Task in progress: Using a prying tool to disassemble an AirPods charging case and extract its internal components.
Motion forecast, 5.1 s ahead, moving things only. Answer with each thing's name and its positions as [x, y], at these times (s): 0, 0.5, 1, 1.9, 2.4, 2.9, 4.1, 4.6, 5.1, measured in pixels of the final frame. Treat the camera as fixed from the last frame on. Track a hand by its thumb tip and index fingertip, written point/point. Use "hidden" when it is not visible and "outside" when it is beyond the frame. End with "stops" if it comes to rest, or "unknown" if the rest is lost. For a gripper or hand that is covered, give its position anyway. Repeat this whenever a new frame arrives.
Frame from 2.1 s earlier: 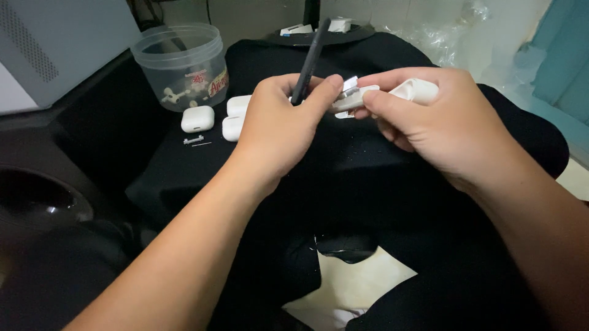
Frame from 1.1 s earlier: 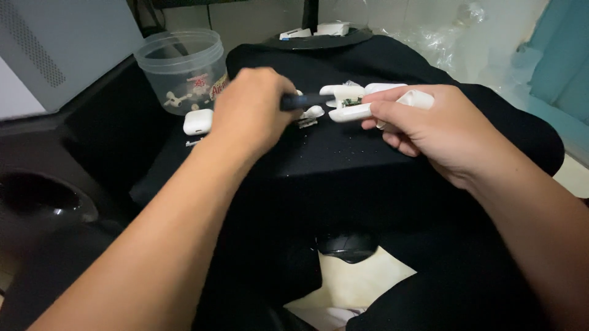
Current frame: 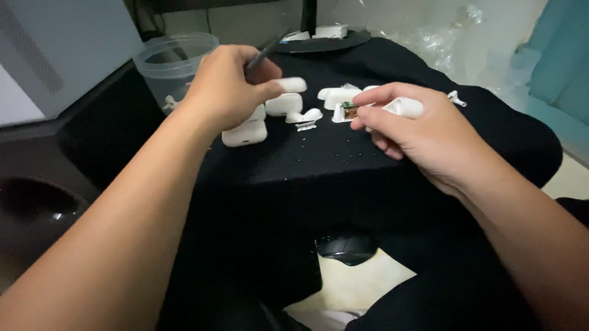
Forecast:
black iFixit prying tool: [264, 53] [294, 78] [324, 73] [321, 74] [310, 79] [315, 72] [323, 81] [314, 74] [325, 78]
white charging case lid: [289, 85] [304, 114] hidden hidden hidden hidden hidden hidden hidden
white charging case outer shell: [403, 109] [406, 99] [380, 107] [378, 116] [377, 117] [382, 119] [403, 100] [406, 96] [410, 92]
case insert with green circuit board: hidden hidden hidden [353, 98] [348, 101] [353, 103] [344, 122] [343, 119] [348, 116]
left hand: [279, 88]/[278, 77] [292, 112]/[297, 102] [362, 112]/[357, 110] [333, 96]/[336, 122] [335, 99]/[328, 117] [361, 119]/[342, 101] [341, 104]/[345, 112] [329, 96]/[327, 115] [332, 95]/[327, 116]
right hand: [359, 113]/[351, 105] [372, 109]/[368, 91] [401, 52]/[367, 95] [384, 78]/[343, 91] [368, 88]/[342, 68] [366, 91]/[356, 94] [353, 104]/[356, 111] [354, 100]/[355, 109] [357, 91]/[361, 104]

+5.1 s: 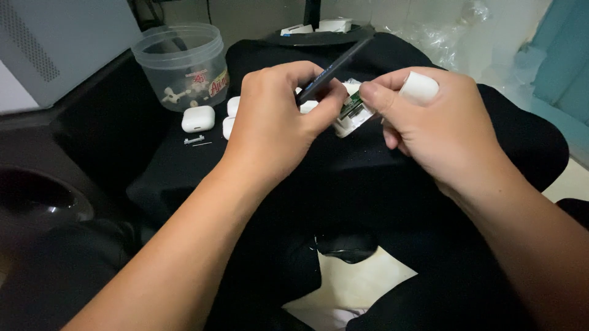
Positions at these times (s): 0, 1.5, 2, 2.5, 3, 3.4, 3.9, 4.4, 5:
black iFixit prying tool: [331, 72] [305, 101] [275, 65] [278, 80] [246, 34] [222, 35] [203, 27] [200, 29] [208, 27]
white charging case outer shell: [419, 87] [417, 95] [402, 100] [384, 106] [360, 78] [295, 80] [296, 90] stops
case insert with green circuit board: [352, 112] [314, 126] [309, 126] [309, 126] [309, 126] [309, 126] [309, 126] [309, 126] [306, 115]
white charging case with metal hinge: hidden [292, 95] [292, 95] [291, 94] [266, 49] [242, 47] [224, 38] [223, 39] [235, 36]
left hand: [338, 89]/[332, 111] [299, 133]/[300, 122] [268, 90]/[277, 83] [273, 106]/[269, 100] [257, 65]/[243, 61] [243, 70]/[223, 68] [228, 61]/[209, 62] [231, 59]/[207, 60] [239, 57]/[220, 59]
right hand: [363, 86]/[368, 99] [368, 95]/[385, 103] [376, 121]/[366, 112] [374, 111]/[366, 104] [363, 98]/[347, 90] [296, 86]/[294, 79] [299, 111]/[296, 85] [301, 96]/[306, 77] [308, 126]/[309, 106]

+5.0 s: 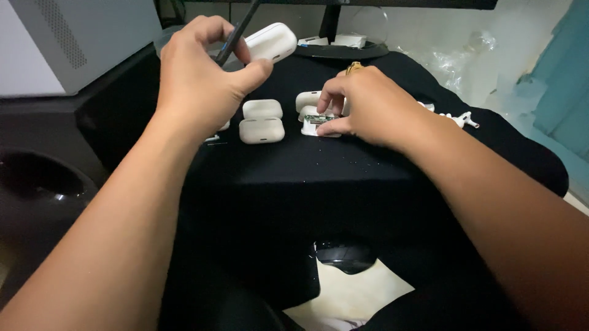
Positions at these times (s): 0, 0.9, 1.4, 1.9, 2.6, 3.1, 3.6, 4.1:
black iFixit prying tool: [237, 33] [340, 68] [359, 75] [308, 33] [347, 70] [369, 85] stops
white charging case with metal hinge: [267, 45] [388, 122] [400, 142] [418, 136] [416, 140] [417, 146] stops
white two-lobed lid liner: hidden hidden [395, 113] [410, 116] [410, 116] [418, 118] stops
white charging case lid: hidden [384, 96] [397, 102] [411, 108] [413, 107] [427, 112] stops
left hand: [263, 64]/[244, 65] [373, 98]/[344, 112] [385, 93]/[359, 117] [321, 38]/[338, 75] [386, 67]/[385, 61] [417, 101]/[411, 93] stops
right hand: [321, 136]/[323, 117] [390, 116]/[361, 110] [410, 86]/[362, 104] [425, 88]/[385, 115] [417, 89]/[378, 127] [404, 101]/[385, 133] [395, 112]/[389, 133] [399, 111]/[385, 137]

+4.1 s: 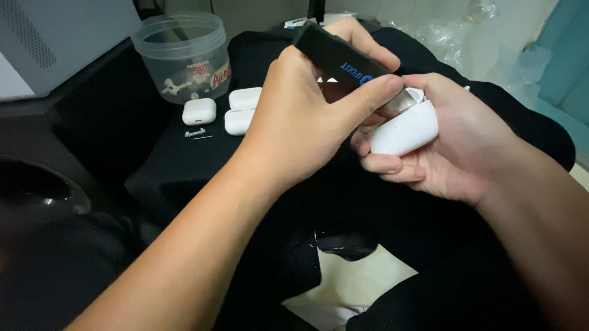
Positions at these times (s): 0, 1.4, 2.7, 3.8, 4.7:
black iFixit prying tool: [346, 63] [296, 30] [296, 102] [382, 87] [268, 79]
white charging case with metal hinge: [404, 129] [402, 126] [418, 117] [514, 67] [479, 85]
white two-lobed lid liner: [403, 99] [381, 94] [309, 133] hidden [304, 138]
white charging case lid: [415, 93] [407, 96] [412, 94] hidden [486, 58]
closed white AirPods Pro case: [244, 99] [244, 99] [244, 99] [244, 99] [265, 106]
left hand: [398, 81]/[389, 71] [313, 23]/[334, 35] [307, 137]/[291, 134] [361, 127]/[368, 84] [261, 100]/[249, 98]
right hand: [387, 90]/[372, 119] [394, 74]/[370, 113] [417, 69]/[379, 105] [539, 27]/[487, 35] [508, 38]/[460, 48]

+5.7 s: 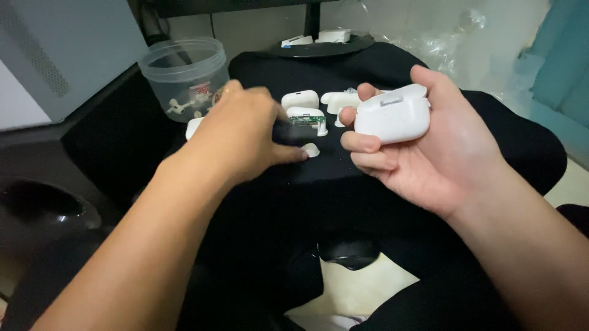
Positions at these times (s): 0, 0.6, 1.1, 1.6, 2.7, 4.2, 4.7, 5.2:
black iFixit prying tool: hidden [279, 98] [262, 104] [261, 103] [261, 104] [243, 89] [262, 106] [264, 100]
white charging case with metal hinge: [393, 119] [393, 116] [379, 128] [376, 133] [379, 133] [374, 140] [376, 134] [376, 135]
white two-lobed lid liner: [308, 150] [284, 132] [265, 118] [271, 118] [266, 123] [257, 126] hidden hidden
white charging case lid: [394, 96] [393, 95] [370, 105] [364, 105] [366, 107] [258, 102] [261, 118] [261, 113]
left hand: [309, 160]/[283, 138] [286, 125]/[287, 121] [264, 118]/[253, 120] [263, 118]/[266, 110] [264, 125]/[263, 118] [251, 108]/[242, 107] [259, 124]/[251, 114] [257, 115]/[259, 99]
right hand: [407, 71]/[367, 94] [419, 72]/[371, 95] [392, 86]/[352, 101] [395, 67]/[337, 95] [388, 69]/[340, 99] [371, 85]/[338, 117] [381, 83]/[344, 114] [380, 82]/[350, 115]

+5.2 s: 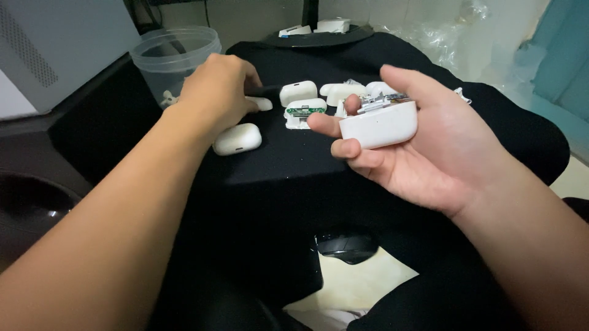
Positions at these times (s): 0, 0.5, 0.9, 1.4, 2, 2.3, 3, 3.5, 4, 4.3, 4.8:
black iFixit prying tool: [262, 90] [331, 106] [309, 79] [248, 54] [280, 50] [290, 59] [288, 58] [286, 60] [290, 66] [295, 71] [301, 69]
white charging case with metal hinge: [379, 125] [381, 130] [355, 98] [358, 116] [354, 114] [355, 115] [364, 122] [364, 122] [365, 124] [368, 128] [372, 123]
white charging case lid: [260, 104] [244, 105] hidden hidden hidden hidden hidden hidden hidden hidden hidden
left hand: [255, 106]/[257, 90] [369, 140]/[354, 133] [361, 111]/[333, 113] [212, 13]/[259, 26] [320, 54]/[307, 43] [329, 68]/[318, 55] [327, 63]/[318, 52] [320, 63]/[316, 53] [320, 68]/[316, 61] [326, 76]/[321, 65] [339, 77]/[327, 57]
right hand: [383, 70]/[352, 105] [395, 45]/[334, 107] [376, 70]/[319, 84] [371, 74]/[326, 106] [370, 77]/[318, 88] [369, 75]/[322, 98] [364, 87]/[322, 95] [361, 85]/[342, 111] [359, 89]/[343, 118] [358, 94]/[333, 117] [360, 95]/[358, 113]

